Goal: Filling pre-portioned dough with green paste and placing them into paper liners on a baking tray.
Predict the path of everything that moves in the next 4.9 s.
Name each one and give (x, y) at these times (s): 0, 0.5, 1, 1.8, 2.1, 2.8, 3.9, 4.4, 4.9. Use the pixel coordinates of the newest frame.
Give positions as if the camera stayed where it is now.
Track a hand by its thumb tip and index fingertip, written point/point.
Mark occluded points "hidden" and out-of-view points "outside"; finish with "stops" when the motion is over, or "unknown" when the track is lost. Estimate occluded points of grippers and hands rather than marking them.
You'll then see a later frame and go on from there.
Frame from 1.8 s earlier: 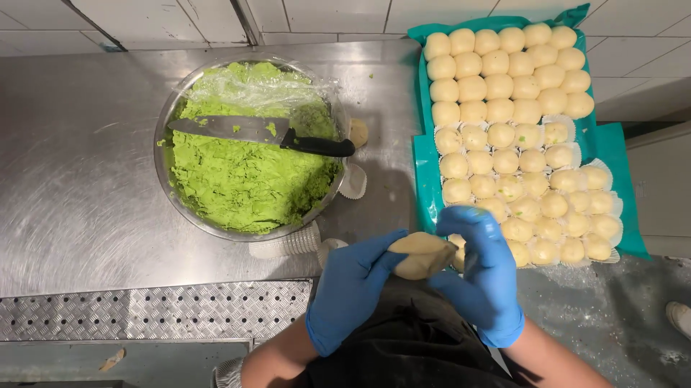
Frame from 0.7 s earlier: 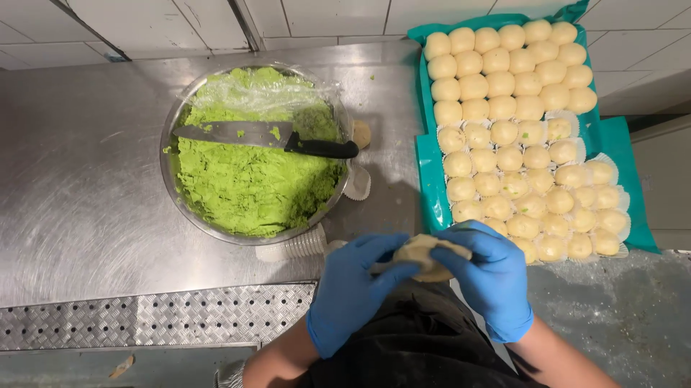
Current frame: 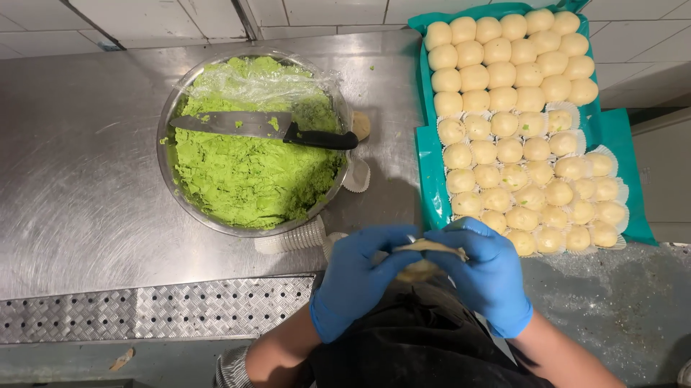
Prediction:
flattened dough round: (423, 257) (424, 259) (424, 253) (433, 263) (458, 268) (459, 262) (228, 269) (224, 262) (216, 270)
black-handled chef's knife: (265, 127) (265, 127) (265, 127) (265, 127) (265, 127) (265, 127) (318, 143) hidden hidden
left hand: (409, 262)/(406, 233) (415, 269)/(411, 236) (406, 265)/(397, 242) (419, 267)/(411, 241) (447, 274)/(438, 241) (438, 277)/(424, 271) (214, 276)/(222, 252) (200, 267)/(219, 243) (187, 276)/(210, 253)
right hand: (431, 260)/(432, 238) (428, 266)/(430, 250) (440, 251)/(437, 240) (440, 264)/(439, 252) (442, 281)/(446, 253) (459, 271)/(451, 240) (391, 151)/(376, 120) unknown

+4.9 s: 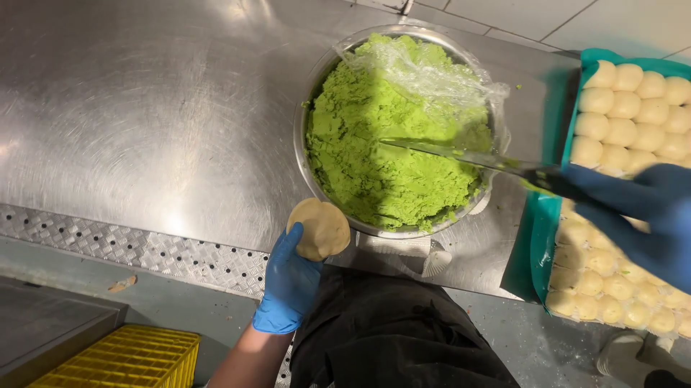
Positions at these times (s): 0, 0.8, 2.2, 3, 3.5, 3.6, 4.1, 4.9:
flattened dough round: (318, 228) (341, 224) (364, 212) (316, 222) (323, 220) (323, 219) (344, 205) (396, 230)
dollop of green paste: hidden hidden (369, 212) (318, 224) (326, 223) (325, 221) (347, 207) (397, 231)
left hand: (294, 226)/(311, 207) (312, 224)/(332, 205) (343, 205)/(369, 181) (288, 220)/(310, 200) (289, 217)/(314, 196) (288, 216)/(314, 196) (315, 197)/(344, 177) (397, 240)/(406, 210)

